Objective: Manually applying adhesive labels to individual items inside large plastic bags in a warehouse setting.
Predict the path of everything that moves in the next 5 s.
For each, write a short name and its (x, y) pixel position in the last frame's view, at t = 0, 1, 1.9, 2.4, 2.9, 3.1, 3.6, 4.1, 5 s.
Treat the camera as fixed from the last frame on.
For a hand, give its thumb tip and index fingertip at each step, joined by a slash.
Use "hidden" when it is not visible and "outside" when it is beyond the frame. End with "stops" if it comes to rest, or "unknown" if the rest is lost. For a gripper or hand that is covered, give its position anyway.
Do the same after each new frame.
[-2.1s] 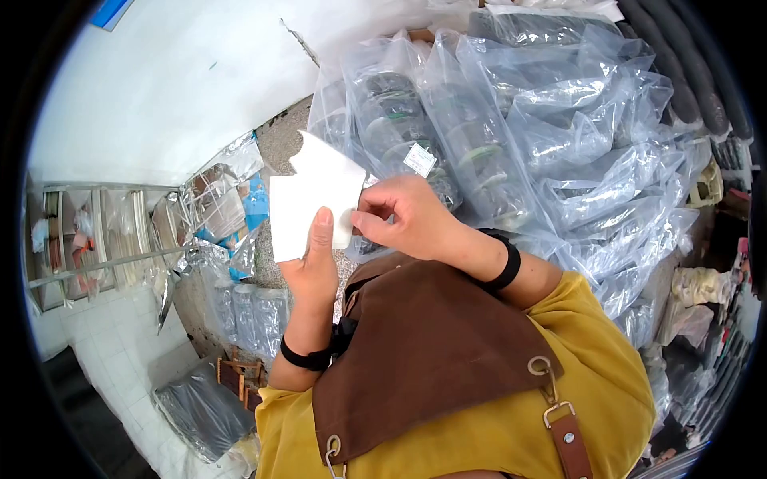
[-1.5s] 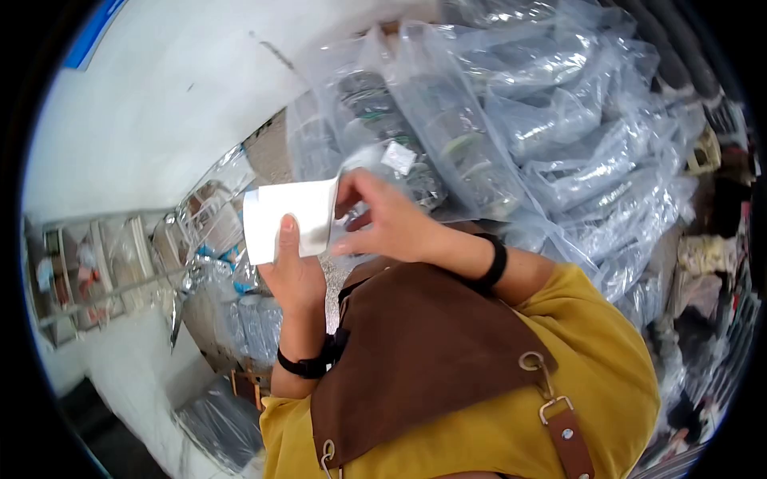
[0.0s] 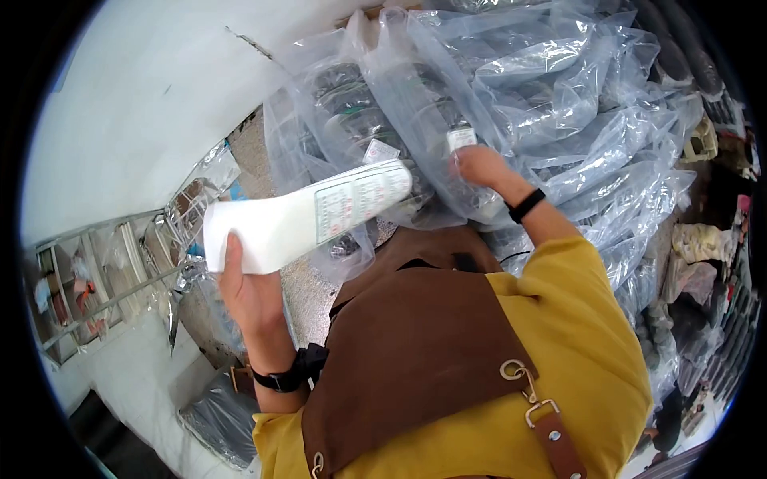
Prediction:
white strip of printed adhesive labels: (300, 219) (314, 305) (527, 183) (510, 178) (544, 191) (565, 194) (538, 173) (550, 189) (523, 188)
small white adhesive label: hidden hidden (556, 225) (589, 282) stops
left hand: (226, 236)/(232, 210) (341, 326)/(338, 290) (536, 198)/(530, 161) (512, 145)/(502, 128) (550, 169)/(537, 143) (574, 179)/(560, 158) (553, 206)/(546, 182) (567, 215)/(565, 186) (524, 168)/(518, 146)
right hand: (458, 171)/(460, 163) (366, 336)/(364, 324) (553, 249)/(555, 224) (591, 285)/(595, 289) (571, 276)/(574, 277) (581, 250)/(572, 250) (550, 222)/(532, 222) (552, 230)/(544, 221) (569, 249)/(566, 226)

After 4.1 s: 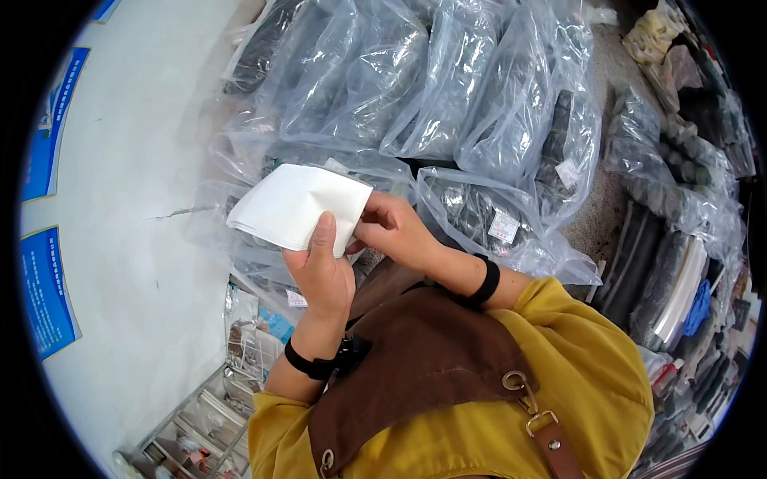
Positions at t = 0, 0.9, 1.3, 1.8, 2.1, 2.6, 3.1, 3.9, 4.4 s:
white strip of printed adhesive labels: (302, 207) (303, 217) (303, 246) (318, 208) (340, 189) (281, 192) (283, 189) (264, 214) (249, 218)
small white adhesive label: hidden (387, 208) (508, 101) (507, 121) (515, 127) stops
small white adhesive label: hidden hidden hidden hidden hidden hidden hidden (433, 83) (452, 89)
left hand: (323, 214)/(314, 190) (270, 218)/(273, 197) (253, 240)/(265, 225) (270, 204)/(281, 191) (285, 182)/(300, 166) (324, 186)/(311, 175) (308, 186)/(295, 174) (241, 209)/(246, 201) (230, 213)/(235, 205)
right hand: (352, 222)/(347, 219) (390, 217)/(377, 200) (511, 98)/(506, 112) (505, 134)/(503, 127) (410, 178)/(396, 150) (348, 191)/(344, 191) (349, 187)/(335, 181) (436, 83)/(439, 89) (459, 85)/(462, 89)

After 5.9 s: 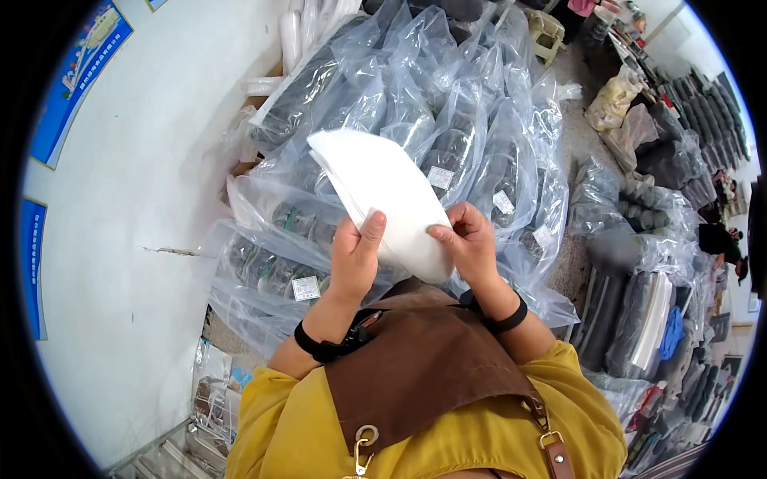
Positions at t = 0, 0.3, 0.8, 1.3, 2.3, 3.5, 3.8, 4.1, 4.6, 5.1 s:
white strip of printed adhesive labels: (386, 201) (381, 208) (368, 203) (352, 205) (332, 284) (351, 261) (348, 243) (345, 250) (353, 276) (298, 288)
small white adhesive label: hidden hidden hidden hidden hidden hidden (357, 223) (354, 229) (359, 260) (353, 122)
left hand: (378, 210)/(393, 205) (369, 218)/(384, 210) (351, 224)/(363, 208) (352, 239)/(349, 218) (346, 291)/(342, 273) (358, 275)/(359, 257) (349, 265)/(349, 249) (355, 268)/(356, 250) (358, 288)/(358, 268) (303, 304)/(301, 290)
right hand: (432, 221)/(441, 227) (433, 220)/(437, 234) (409, 231)/(399, 222) (412, 225)/(398, 211) (346, 276)/(347, 268) (382, 256)/(386, 252) (384, 241)/(376, 221) (372, 259)/(367, 242) (365, 276)/(373, 261) (365, 122)/(354, 130)

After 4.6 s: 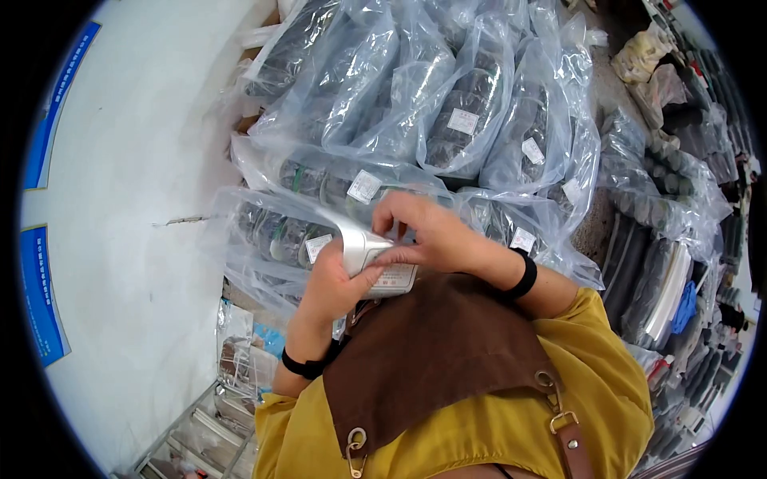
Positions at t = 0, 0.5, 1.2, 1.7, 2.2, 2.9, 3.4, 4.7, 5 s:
white strip of printed adhesive labels: (369, 255) (309, 265) (248, 227) (250, 243) (258, 258) (254, 282) (263, 298) (244, 204) (301, 216)
small white adhesive label: (376, 241) (359, 66) (401, 109) stops
small white adhesive label: hidden hidden hidden hidden hidden (314, 113) (289, 95) (342, 69) (342, 69)
left hand: (376, 268)/(375, 243) (315, 283)/(312, 267) (266, 233)/(257, 224) (246, 239)/(237, 232) (272, 259)/(261, 246) (203, 311)/(206, 294) (230, 314)/(227, 306) (222, 206)/(222, 195) (259, 196)/(279, 181)
right hand: (383, 256)/(392, 237) (375, 66)/(362, 75) (318, 148)/(323, 143) (294, 220)/(305, 209) (298, 256)/(305, 254) (314, 109)/(311, 115) (289, 91)/(299, 81) (291, 160)/(284, 140) (354, 243)/(352, 217)

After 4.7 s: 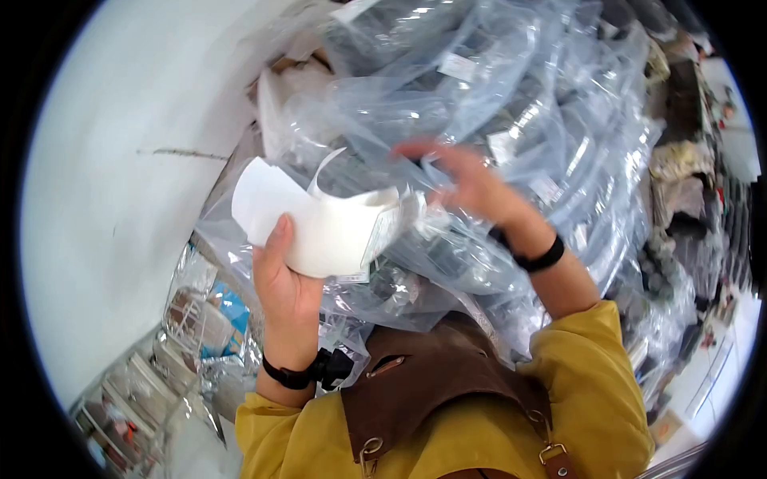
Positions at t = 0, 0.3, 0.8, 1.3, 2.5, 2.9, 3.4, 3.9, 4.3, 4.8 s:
white strip of printed adhesive labels: (318, 225) (432, 299) (621, 390) (639, 386) (659, 288) (649, 256) (678, 249) (701, 241) (705, 258) (701, 291)
small white adhesive label: hidden hidden hidden hidden (623, 296) (603, 265) (638, 273) (685, 298) (674, 310) (680, 295)
large clear plastic bag of dark goods: hidden hidden (623, 273) (623, 273) (623, 273) (623, 265) (657, 266) (702, 290) (690, 307) (688, 313)
left hand: (279, 216)/(278, 191) (390, 261)/(417, 238) (618, 385)/(623, 364) (635, 398)/(639, 388) (670, 279)/(665, 268) (653, 255)/(650, 247) (684, 245)/(679, 236) (706, 239)/(702, 232) (711, 257)/(709, 253) (703, 293)/(701, 293)
right hand: (421, 194)/(410, 150) (471, 336)/(474, 303) (612, 398)/(619, 395) (622, 401)/(620, 395) (635, 302)/(629, 298) (615, 264)/(611, 264) (648, 275)/(646, 275) (695, 300)/(693, 299) (683, 313)/(682, 312) (687, 302)/(682, 298)

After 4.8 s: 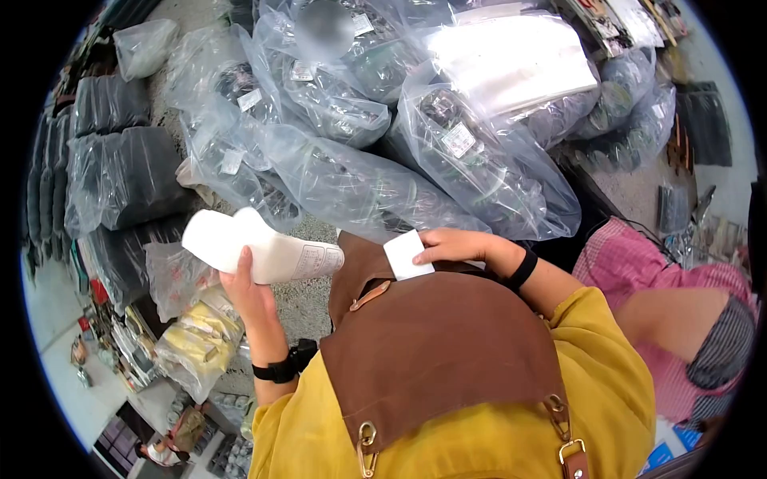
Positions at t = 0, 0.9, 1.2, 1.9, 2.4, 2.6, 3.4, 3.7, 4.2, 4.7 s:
white strip of printed adhesive labels: (258, 249) (218, 245) (203, 272) (260, 407) (299, 430) (311, 462) outside (503, 459) (526, 392) (548, 433)
small white adhesive label: (407, 255) (397, 196) (396, 192) (396, 192) hidden hidden hidden hidden hidden hidden
large clear plastic bag of dark goods: (366, 189) (354, 185) (355, 195) (368, 219) hidden hidden hidden hidden hidden hidden
large clear plastic bag of dark goods: hidden hidden hidden hidden hidden hidden outside outside (511, 436) (524, 441)
left hand: (244, 246)/(234, 231) (207, 243)/(198, 232) (191, 275)/(179, 261) (262, 413)/(246, 402) (299, 444)/(291, 435) (314, 470)/(310, 465) outside (486, 462)/(488, 459) (527, 395)/(535, 383) (541, 438)/(542, 433)
right hand: (416, 260)/(404, 249) (387, 230)/(390, 221) (415, 238)/(413, 230) (400, 194)/(409, 195) (317, 415)/(313, 409) (309, 439)/(305, 437) outside/(395, 475) (439, 455)/(441, 454) (467, 413)/(464, 411) (467, 442)/(463, 441)

